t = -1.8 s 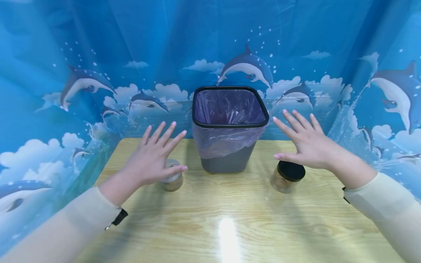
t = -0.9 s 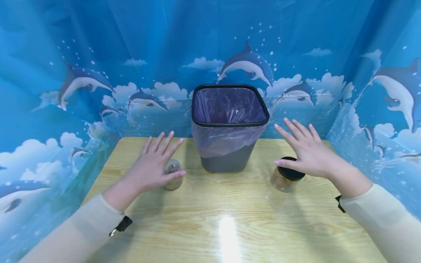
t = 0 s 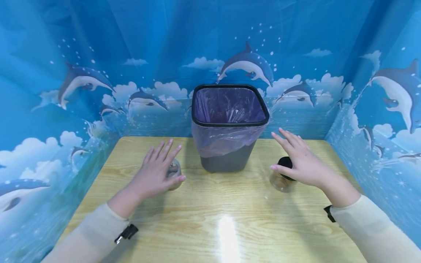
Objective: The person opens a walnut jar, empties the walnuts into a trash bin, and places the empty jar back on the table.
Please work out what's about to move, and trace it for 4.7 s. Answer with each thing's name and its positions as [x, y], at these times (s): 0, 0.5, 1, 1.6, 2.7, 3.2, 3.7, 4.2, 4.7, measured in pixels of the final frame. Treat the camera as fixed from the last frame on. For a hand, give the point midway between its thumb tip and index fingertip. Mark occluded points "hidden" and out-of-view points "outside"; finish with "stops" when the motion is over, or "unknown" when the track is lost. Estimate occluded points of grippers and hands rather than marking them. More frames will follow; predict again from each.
left hand: [182, 161] [181, 161] [177, 160] [167, 157] [160, 159] [159, 162] [161, 165] [162, 167] [163, 168]
right hand: [272, 150] [270, 154] [267, 157] [262, 160] [241, 168] [230, 169] [221, 169] [216, 169] [207, 170]

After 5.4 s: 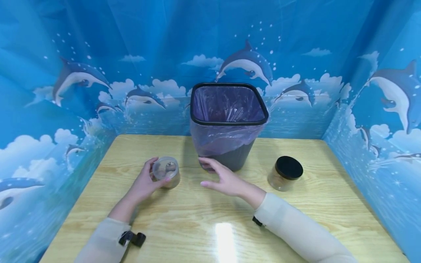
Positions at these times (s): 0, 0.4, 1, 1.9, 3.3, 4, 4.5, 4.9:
clear plastic jar of walnuts: [168, 175] [168, 175] [171, 178] hidden [188, 176] [196, 176] [199, 174] [203, 174]
clear round plastic lid: [165, 168] [166, 168] [167, 170] hidden [179, 170] [186, 171] [189, 170] [192, 170]
right hand: [200, 171] [198, 172] [192, 174] [189, 175] [187, 174] [194, 175] [198, 173] [201, 174]

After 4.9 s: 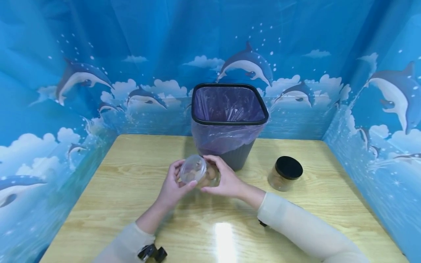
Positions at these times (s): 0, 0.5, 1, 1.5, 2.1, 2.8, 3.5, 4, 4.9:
clear plastic jar of walnuts: [203, 173] [205, 174] [208, 176] [210, 177] [211, 176] stops
left hand: [189, 171] [190, 172] [193, 172] [194, 172] [201, 172] stops
right hand: [202, 173] [204, 175] [207, 178] [209, 178] [210, 178] stops

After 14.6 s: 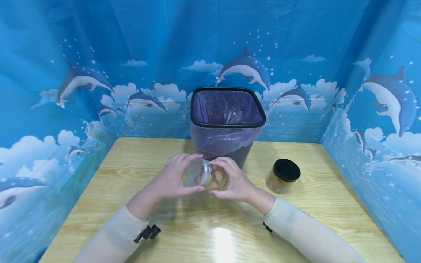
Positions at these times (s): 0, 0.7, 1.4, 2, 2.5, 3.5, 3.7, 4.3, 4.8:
clear round plastic lid: [199, 173] [195, 171] [189, 172] [186, 178] [187, 185] [185, 193] [183, 195] stops
left hand: [202, 172] [199, 169] [193, 172] [190, 180] [190, 186] [187, 192] [184, 193] [182, 195] [179, 197]
right hand: [210, 178] [212, 177] [217, 178] [221, 178] stops

